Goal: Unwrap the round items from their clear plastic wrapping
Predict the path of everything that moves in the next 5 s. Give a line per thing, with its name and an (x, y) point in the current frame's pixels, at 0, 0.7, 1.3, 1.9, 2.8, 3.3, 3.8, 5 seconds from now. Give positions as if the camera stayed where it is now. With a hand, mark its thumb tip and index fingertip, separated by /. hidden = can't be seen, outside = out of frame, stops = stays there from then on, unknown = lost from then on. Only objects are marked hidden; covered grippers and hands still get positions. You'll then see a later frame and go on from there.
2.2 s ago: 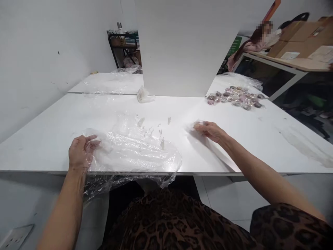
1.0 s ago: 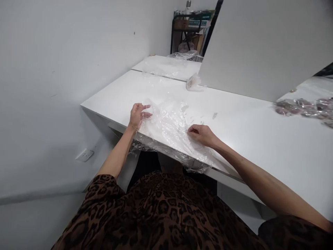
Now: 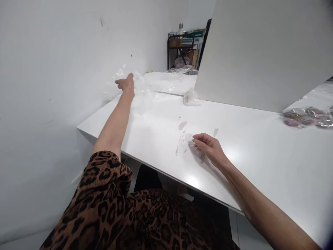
clear plastic wrap sheet: (130, 89) (123, 93) stops
clear plastic wrap sheet: (190, 98) (198, 97) (191, 130) (193, 139) (192, 135) (192, 131) (206, 135) (211, 142)
brown round item: hidden hidden hidden (194, 138) hidden hidden hidden (220, 140)
left hand: (135, 70)/(127, 70) (197, 104)/(196, 104) (181, 112)/(181, 115) (187, 116)/(174, 112) (186, 125)/(183, 132) (182, 98)/(183, 105) (206, 74)/(205, 81) outside
right hand: (193, 140)/(193, 139) (202, 136)/(200, 135) (208, 131)/(209, 127) (203, 138)/(201, 142) (200, 134)/(202, 135) (205, 132)/(196, 132) (220, 121)/(214, 128) (239, 117)/(233, 118)

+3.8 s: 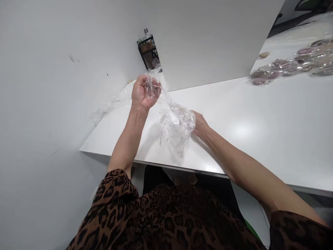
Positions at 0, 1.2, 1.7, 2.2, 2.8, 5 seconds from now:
clear plastic wrap sheet: (174, 122) (171, 127) (178, 132) (183, 119) (120, 94) (109, 110)
left hand: (149, 74)/(148, 80) outside (140, 22)/(181, 16) (191, 128)/(187, 127) (119, 94)/(119, 96) (187, 117)/(187, 113)
right hand: (183, 106)/(184, 113) (189, 98)/(189, 100) (173, 122)/(172, 121) (188, 104)/(191, 103) (189, 105)/(191, 104) (226, 80)/(238, 81)

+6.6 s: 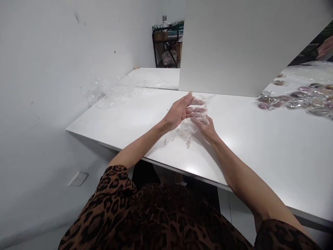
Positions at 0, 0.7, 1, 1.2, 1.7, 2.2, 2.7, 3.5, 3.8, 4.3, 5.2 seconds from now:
clear plastic wrap sheet: (194, 117) (214, 111) (192, 117) (188, 117) (190, 122) (180, 126) (179, 126) (180, 111) (195, 91) (204, 104) (203, 127)
purple round item: hidden hidden (194, 109) (190, 109) (195, 108) hidden hidden (196, 124) stops
left hand: (194, 90)/(198, 102) (191, 115)/(188, 113) (190, 105)/(184, 110) (184, 107)/(183, 111) (186, 112)/(186, 116) (177, 98)/(183, 105) (171, 95)/(181, 97) (173, 73)/(188, 71) (190, 36)/(221, 36) (189, 28)/(218, 31) (168, 117)/(169, 110)
right hand: (190, 118)/(192, 113) (213, 106)/(215, 107) (207, 104)/(202, 108) (193, 114)/(191, 118) (195, 114)/(201, 116) (192, 117)/(198, 112) (191, 123)/(196, 114) (220, 102)/(220, 105) (234, 96)/(232, 101) (226, 98)/(214, 95) (226, 101)/(223, 105)

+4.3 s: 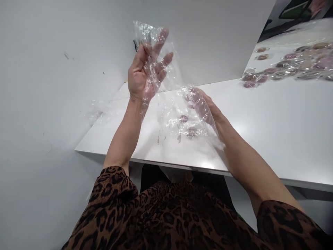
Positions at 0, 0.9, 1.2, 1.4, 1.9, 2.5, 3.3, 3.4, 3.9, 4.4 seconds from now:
clear plastic wrap sheet: (177, 101) (176, 123) (166, 126) (174, 142) (127, 95) (122, 97) stops
purple round item: (183, 119) (183, 119) (183, 119) (183, 119) (183, 119) (183, 119) (176, 116) (174, 114) (185, 121) hidden
grey-brown round item: (191, 132) (191, 132) (191, 132) (191, 132) (191, 132) (191, 132) (183, 132) (179, 134) (178, 126) hidden
left hand: (139, 46)/(161, 41) (149, 120)/(150, 113) (135, 101)/(141, 109) (163, 127)/(163, 116) (128, 99)/(127, 100) (155, 118)/(155, 119) (179, 116)/(175, 114) (178, 114)/(174, 113) (187, 118)/(191, 116) (181, 115)/(184, 113)
right hand: (194, 91)/(188, 90) (196, 93)/(196, 97) (185, 101)/(190, 101) (171, 117)/(175, 117) (176, 110)/(178, 109) (185, 120)/(189, 117) (189, 135)/(194, 129) (186, 135)/(194, 129) (185, 120)/(198, 118) unknown

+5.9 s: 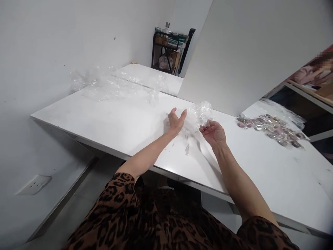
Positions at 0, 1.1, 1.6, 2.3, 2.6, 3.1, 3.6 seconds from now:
clear plastic wrap sheet: (195, 117) (192, 125) (194, 135) (190, 143) (197, 143) (195, 138) (186, 129)
light brown round item: hidden hidden hidden hidden (210, 139) (210, 139) (204, 131)
left hand: (186, 110)/(176, 109) (179, 99)/(181, 105) (203, 126)/(204, 111) (192, 127)/(190, 125) (191, 116)/(186, 114) (191, 118)/(188, 119) (195, 119)/(188, 122)
right hand: (207, 122)/(210, 124) (205, 125)/(211, 125) (211, 127)/(216, 128) (205, 130)/(206, 122) (214, 122)/(214, 125) (214, 121)/(213, 118) (202, 125)/(200, 125)

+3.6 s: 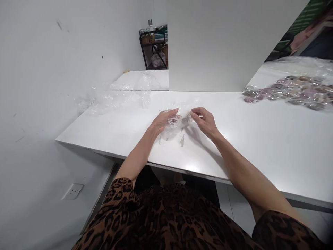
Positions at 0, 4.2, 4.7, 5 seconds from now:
clear plastic wrap sheet: (180, 122) hidden hidden (142, 158)
light brown round item: (186, 120) (243, 104) hidden hidden
right hand: (190, 113)/(190, 114) (234, 90)/(245, 97) (174, 134)/(175, 114) (144, 152)/(147, 155)

